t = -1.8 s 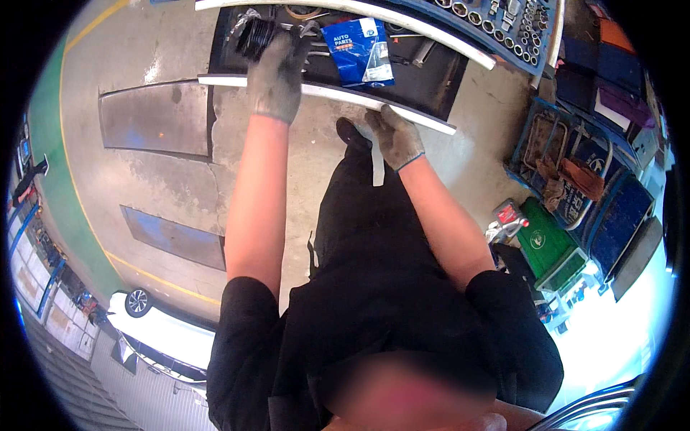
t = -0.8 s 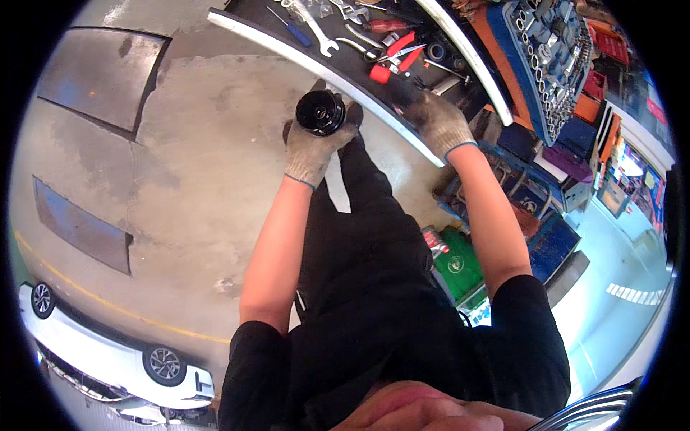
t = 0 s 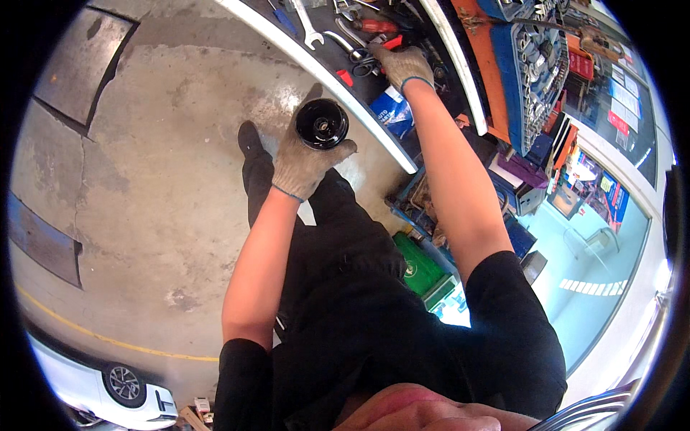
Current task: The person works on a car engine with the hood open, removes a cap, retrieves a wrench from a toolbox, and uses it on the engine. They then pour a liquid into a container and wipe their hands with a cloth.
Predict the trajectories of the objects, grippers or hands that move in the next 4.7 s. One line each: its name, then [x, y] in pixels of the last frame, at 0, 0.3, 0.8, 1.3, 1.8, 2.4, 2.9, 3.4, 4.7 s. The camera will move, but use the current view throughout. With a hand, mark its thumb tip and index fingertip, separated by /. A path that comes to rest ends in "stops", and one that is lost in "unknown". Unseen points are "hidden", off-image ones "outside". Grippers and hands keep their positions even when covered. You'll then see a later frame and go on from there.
black oil filter cap: [321, 124] [323, 120] [332, 124] [350, 115] [338, 92] [349, 97] hidden hidden [569, 132]
drawer of assorted tools: [361, 65] [361, 65] [361, 65] [361, 65] [360, 42] [365, 66] hidden hidden hidden
red-handled snips: [386, 45] [391, 69] [399, 70] [410, 73] hidden hidden hidden hidden hidden
silver metal pliers: [347, 40] [347, 40] [343, 45] [478, 126] [435, 88] hidden hidden hidden hidden
left hand: [352, 150]/[323, 102] [352, 146]/[333, 114] [360, 148]/[331, 100] [375, 138]/[350, 99] [360, 112]/[347, 90] [366, 103]/[337, 83] [422, 152]/[412, 139] [521, 71]/[517, 61] [568, 129]/[568, 133]
right hand: [375, 50]/[403, 59] [402, 75]/[414, 76] [350, 58]/[364, 35] [483, 134]/[491, 121] [420, 116]/[427, 99] [476, 200]/[467, 186] [516, 145]/[507, 137] [555, 115]/[549, 110] [565, 127]/[559, 127]

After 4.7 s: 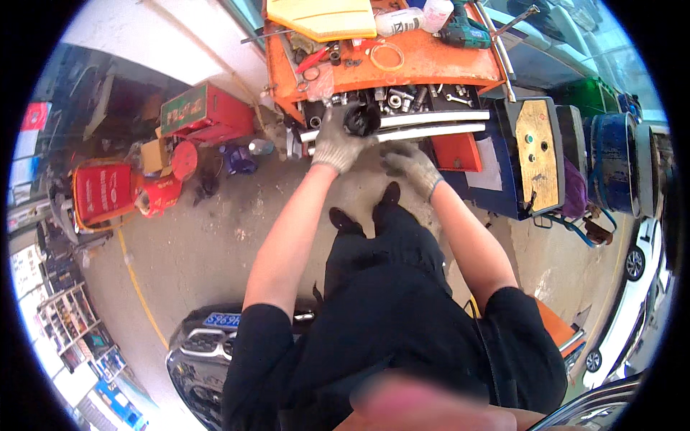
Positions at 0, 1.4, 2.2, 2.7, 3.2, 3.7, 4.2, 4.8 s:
black oil filter cap: [362, 119] [379, 76] [428, 47] stops
drawer of sockets: [399, 108] [399, 108] [399, 108] [399, 108] [400, 113] [398, 126] [395, 132] [391, 131]
left hand: [375, 139]/[355, 108] [348, 89]/[346, 80] [419, 65]/[411, 52] [407, 71]/[397, 62] [368, 136]/[367, 119] [366, 152]/[365, 138] [374, 172]/[375, 157] [363, 166]/[370, 173]
right hand: [390, 157]/[387, 144] [419, 129]/[409, 128] [429, 68]/[439, 49] [436, 101]/[438, 99] [411, 126]/[408, 126] [410, 143]/[407, 144] [414, 158]/[410, 159] [411, 109]/[411, 99]

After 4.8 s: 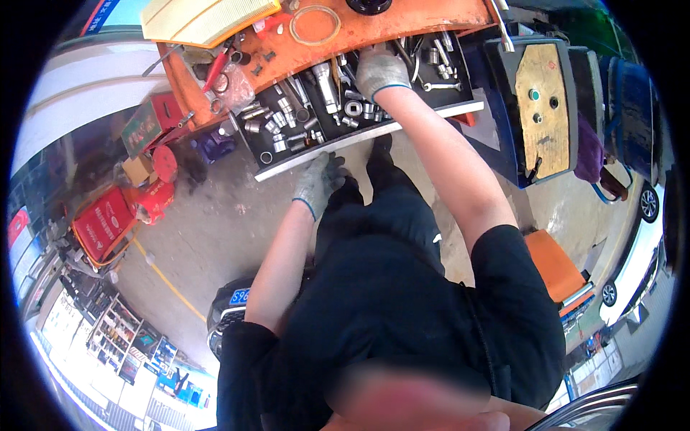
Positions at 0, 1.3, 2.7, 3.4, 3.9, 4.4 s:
drawer of sockets: [350, 102] [364, 46] [440, 81] stops
small black round socket: hidden hidden hidden [369, 101] outside hidden
left hand: [325, 153]/[336, 155] [315, 74]/[308, 57] [389, 102]/[364, 65] [377, 118]/[358, 82] outside [355, 37]/[364, 0]
right hand: [369, 70]/[369, 56] [389, 120]/[384, 120] [381, 131]/[382, 121] [387, 165]/[390, 152] [394, 162]/[394, 148] [382, 154]/[386, 136]

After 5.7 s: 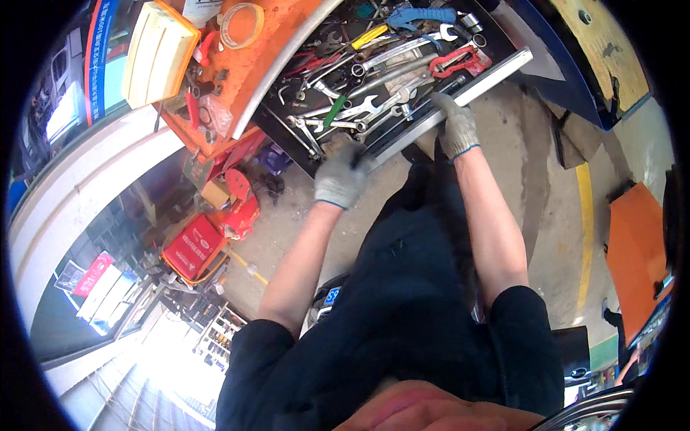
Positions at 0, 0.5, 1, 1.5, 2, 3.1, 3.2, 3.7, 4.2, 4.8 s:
black oil filter cap: hidden hidden outside outside outside [260, 321] [267, 329] [302, 347] [351, 341] [370, 347]
drawer of wrenches: [383, 86] [386, 78] [370, 70] [352, 51] [327, 37] hidden hidden hidden hidden hidden
red-handled long-nose pliers: hidden hidden [282, 122] [343, 86] [397, 5] [250, 282] [256, 298] [288, 329] [316, 357] [380, 382]
left hand: [365, 155]/[356, 141] [314, 80]/[300, 59] [276, 145]/[268, 133] [332, 110]/[331, 96] [290, 5]/[204, 15] [265, 307]/[254, 313] [267, 319]/[264, 318] [299, 336]/[304, 335] [343, 333]/[359, 333] [364, 340]/[378, 341]
right hand: [434, 95]/[434, 93] [442, 103]/[439, 101] [419, 90]/[419, 87] [384, 52]/[385, 64] [425, 32]/[419, 21] [273, 289]/[263, 280] [276, 303]/[271, 297] [294, 327]/[296, 326] [307, 353]/[314, 357] [376, 385]/[379, 386]

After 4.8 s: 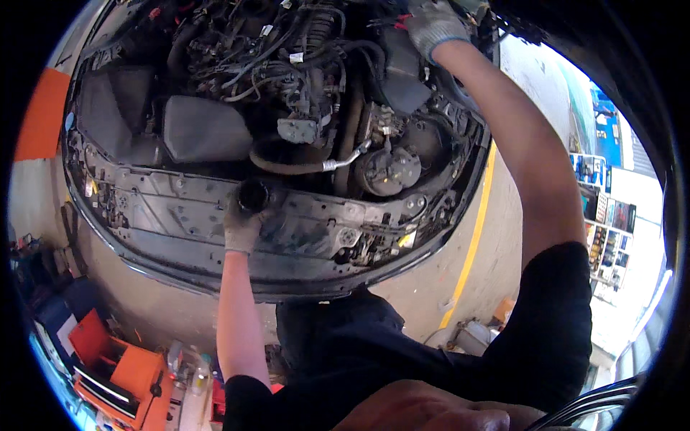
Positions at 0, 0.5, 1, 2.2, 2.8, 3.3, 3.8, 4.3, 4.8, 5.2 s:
red-handled long-nose pliers: [397, 22] hidden hidden hidden hidden [376, 19] [375, 21] [378, 20] stops
left hand: [268, 211]/[244, 184] [276, 216]/[243, 192] [278, 215]/[245, 192] [273, 212]/[246, 193] [279, 219]/[248, 193] [277, 215]/[247, 193] [279, 219]/[247, 193] [279, 223]/[247, 195] [277, 218]/[248, 194] [283, 217]/[250, 192]
right hand: [415, 22]/[413, 12] [379, 12]/[378, 8] [386, 21]/[379, 14] [385, 23]/[376, 14] [381, 18]/[382, 16] [379, 10]/[383, 10] [378, 13]/[383, 11] [382, 14]/[387, 14] [389, 11]/[392, 11] [387, 12]/[392, 9]

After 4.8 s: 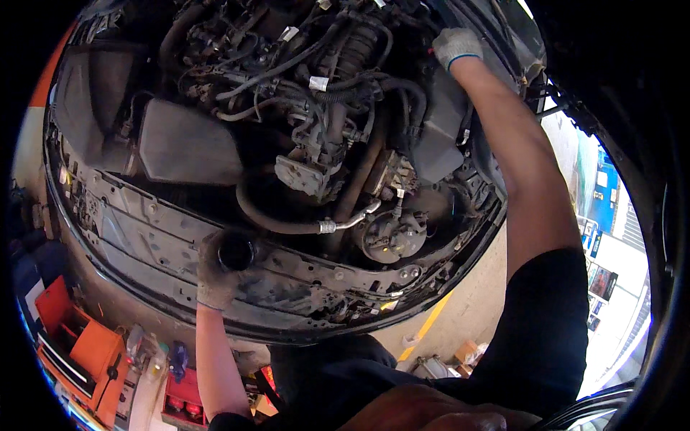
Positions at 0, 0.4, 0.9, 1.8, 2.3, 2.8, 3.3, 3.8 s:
black oil filter cap: [235, 252] [233, 250] [233, 250] [233, 249] [233, 248] [229, 249] [223, 244] [403, 86]
red-handled long-nose pliers: [431, 50] [428, 48] [428, 42] [440, 40] [444, 39] [442, 40] hidden hidden
left hand: [257, 267]/[228, 232] [263, 270]/[230, 231] [256, 267]/[225, 231] [263, 269]/[229, 230] [261, 270]/[228, 229] [258, 267]/[226, 229] [245, 261]/[219, 226] [419, 111]/[386, 69]
right hand: [440, 42]/[443, 43] [438, 43]/[443, 40] [437, 41]/[442, 36] [449, 32]/[453, 30] [453, 34]/[458, 38] [454, 34]/[459, 37] [451, 28]/[457, 33] [453, 36]/[458, 35]

